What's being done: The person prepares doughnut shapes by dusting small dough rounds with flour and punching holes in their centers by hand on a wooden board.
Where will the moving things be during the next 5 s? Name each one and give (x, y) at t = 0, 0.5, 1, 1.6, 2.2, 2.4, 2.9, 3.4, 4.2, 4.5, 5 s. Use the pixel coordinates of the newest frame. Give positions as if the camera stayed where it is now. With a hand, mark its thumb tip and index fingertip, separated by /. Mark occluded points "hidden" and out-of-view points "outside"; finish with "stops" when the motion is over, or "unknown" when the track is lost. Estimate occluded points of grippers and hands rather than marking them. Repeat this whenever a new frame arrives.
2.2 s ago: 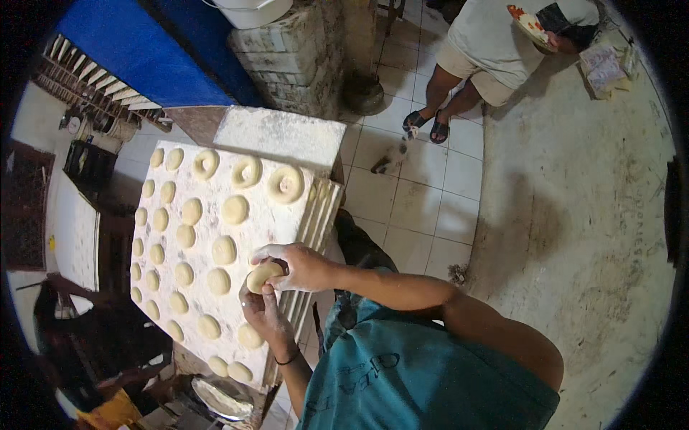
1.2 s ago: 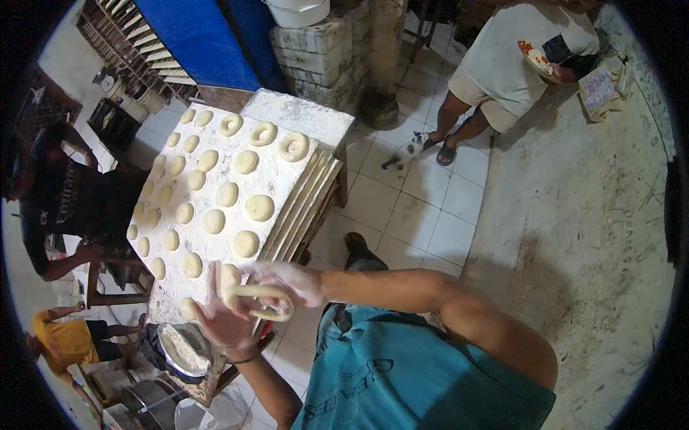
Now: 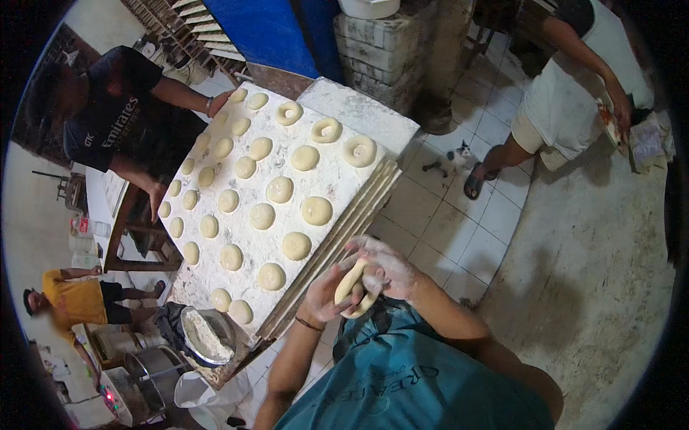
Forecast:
pale doughnut dough piece: (356, 287) (344, 185) stops
pale doughnut dough piece: (305, 158) (305, 158) (310, 165) (251, 209) (238, 211) (232, 200) (232, 211) (263, 246) (262, 201) (275, 158) (315, 152)
left hand: (329, 268)/(367, 263) (336, 189)/(325, 161) (335, 210)/(329, 186) (244, 221)/(246, 210) (230, 220)/(227, 210) (228, 211)/(219, 198) (199, 232)/(208, 214) (228, 238)/(242, 222) (220, 202)/(231, 191) (236, 185)/(237, 184) (295, 168)/(290, 169)
right hand: (364, 249)/(351, 249) (379, 177)/(378, 163) (315, 166)/(315, 163) (257, 218)/(255, 202) (247, 218)/(248, 207) (241, 212)/(245, 203) (244, 205)/(237, 191) (216, 224)/(226, 219) (224, 161)/(221, 171) (259, 137)/(255, 155) (320, 114)/(306, 130)

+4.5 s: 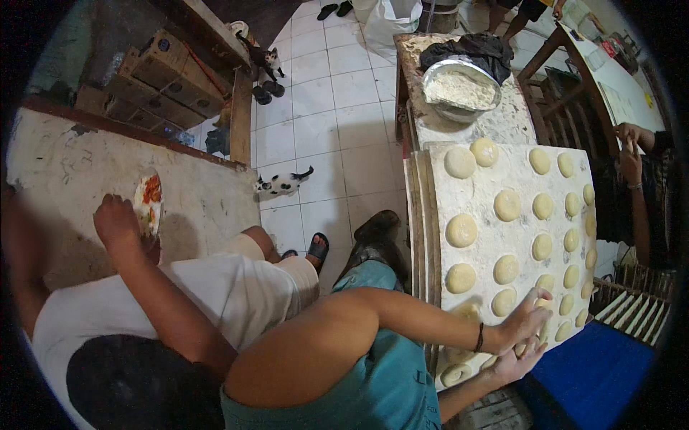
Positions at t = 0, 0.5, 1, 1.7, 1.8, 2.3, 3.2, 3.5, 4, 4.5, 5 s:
pale doughnut dough piece: (527, 346) (495, 380) (477, 366) (500, 353) stops
pale doughnut dough piece: (545, 297) (545, 297) (545, 297) (533, 309) (531, 317) (496, 336) (404, 319) (441, 342) (500, 336) (522, 347) (538, 328)
left hand: (551, 311)/(552, 301) (505, 368)/(510, 353) (496, 352)/(507, 326) (478, 366)/(496, 354) (491, 366)/(511, 351) (493, 348)/(506, 327) (393, 259)/(432, 268) (461, 305)/(467, 319) (506, 312)/(514, 299) (539, 334)/(545, 314) (517, 337)/(528, 330)
right hand: (550, 341)/(547, 320) (506, 396)/(512, 378) (499, 378)/(502, 363) (536, 324)/(543, 318) (531, 329)/(540, 321) (492, 343)/(500, 331) (445, 339)/(435, 312) (496, 379)/(495, 335) (524, 352)/(522, 341) (533, 363)/(535, 351) (553, 346)/(558, 337)

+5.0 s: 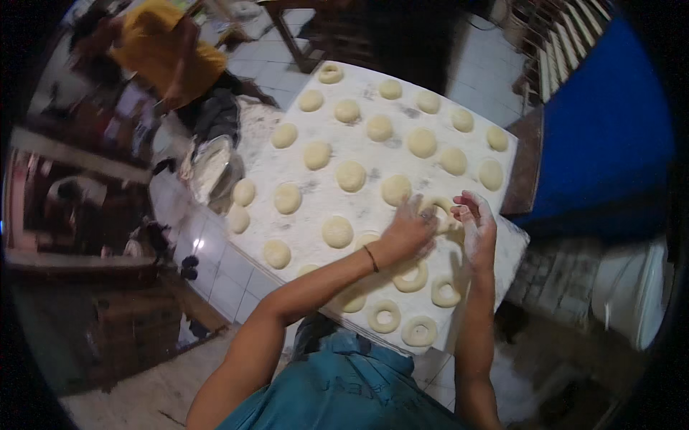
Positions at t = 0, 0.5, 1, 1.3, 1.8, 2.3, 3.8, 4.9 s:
pale doughnut dough piece: (396, 189) (410, 202) (332, 277) (325, 264) (353, 268) (321, 284) (406, 196) (402, 199)
pale doughnut dough piece: (368, 243) (368, 243) (368, 243) (368, 243) (368, 243) (368, 243) (368, 243) (282, 246)
left hand: (432, 240)/(437, 222) (383, 256)/(375, 224) (336, 287)/(329, 262) (317, 273)/(308, 243) (302, 220)/(344, 204) (321, 245)/(348, 247) (400, 190)/(396, 162) (268, 252)/(266, 235)
right hand: (463, 208)/(464, 194) (422, 207)/(418, 192) (353, 267)/(347, 254) (352, 263)/(349, 247) (404, 244)/(390, 212) (324, 249)/(337, 218) (426, 225)/(436, 213) (287, 255)/(282, 239)

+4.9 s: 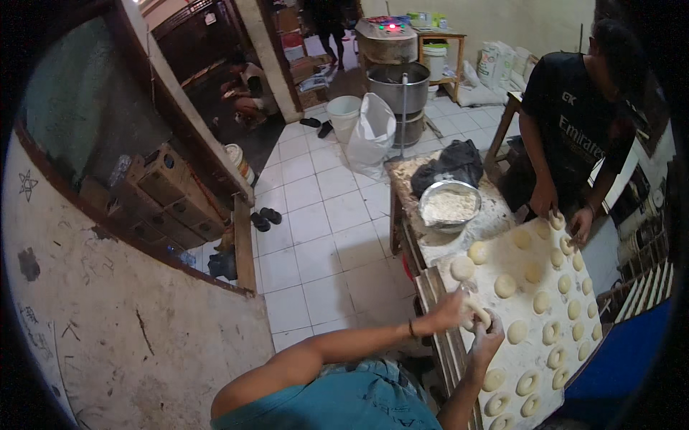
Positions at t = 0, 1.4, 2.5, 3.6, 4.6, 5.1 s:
pale doughnut dough piece: (477, 315) (482, 389) (528, 356) stops
pale doughnut dough piece: (493, 379) hidden (514, 369) (426, 348) (483, 387) (491, 375)
left hand: (470, 313)/(473, 299) (507, 362)/(502, 366) (521, 374)/(525, 360) (430, 310)/(449, 310) (491, 375)/(496, 352) (470, 390)/(482, 381)
right hand: (478, 325)/(484, 311) (507, 385)/(503, 375) (509, 374)/(520, 363) (451, 345)/(442, 328) (503, 393)/(505, 384) (516, 366)/(520, 354)

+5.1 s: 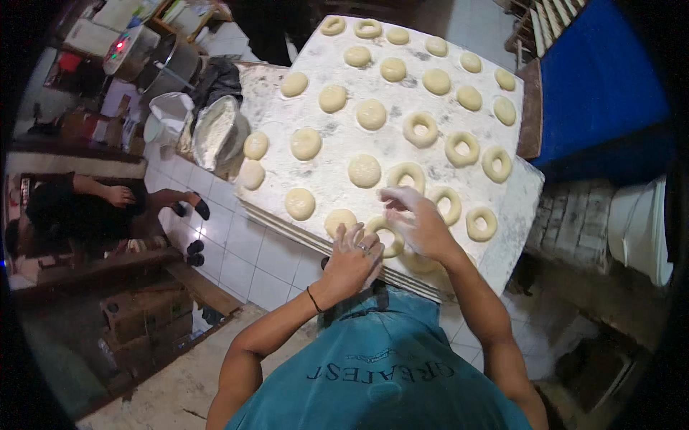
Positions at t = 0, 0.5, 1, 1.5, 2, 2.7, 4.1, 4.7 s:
pale doughnut dough piece: (340, 223) (340, 221) (344, 220) (252, 248) (226, 276) (348, 244) (346, 220) (346, 220)
pale doughnut dough piece: (364, 170) (364, 170) (364, 170) (364, 170) (364, 170) (364, 170) (255, 228) (252, 279)
left hand: (380, 263)/(383, 246) (330, 239)/(320, 222) (350, 235)/(336, 208) (216, 246)/(234, 222) (209, 256)/(231, 240) (339, 218)/(334, 193) (242, 228)/(229, 206) (215, 277)/(252, 269)
right hand: (390, 212)/(385, 194) (350, 229)/(346, 215) (353, 214)/(344, 199) (280, 226)/(277, 194) (243, 250)/(225, 247) (372, 231)/(374, 214) (266, 235)/(260, 215) (253, 243)/(242, 214)

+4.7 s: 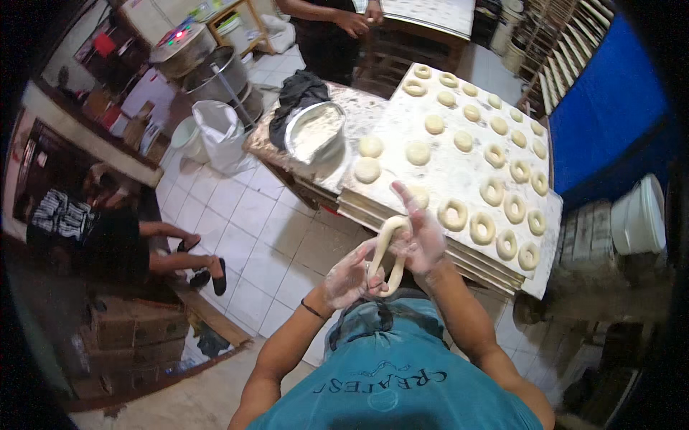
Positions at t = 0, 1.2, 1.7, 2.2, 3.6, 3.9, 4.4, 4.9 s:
pale doughnut dough piece: (388, 256) (457, 183) (459, 180) stops
pale doughnut dough piece: (463, 141) (467, 139) (452, 159) (336, 240) (470, 160) (469, 143) stops
pale doughnut dough piece: (417, 197) (417, 197) (417, 197) (417, 197) (417, 197) (417, 197) (417, 204) (361, 237)
left hand: (356, 246)/(389, 245) (456, 201)/(459, 189) (446, 169)/(438, 157) (331, 240)/(314, 218) (461, 143)/(451, 136) (459, 143)/(445, 124) (388, 200)/(377, 188) (366, 238)/(348, 225)
right hand: (411, 210)/(391, 188) (467, 146)/(469, 138) (447, 171)/(448, 158) (353, 243)/(351, 229) (488, 153)/(482, 152) (480, 160)/(480, 149) (425, 212)/(420, 203) (370, 229)/(361, 218)

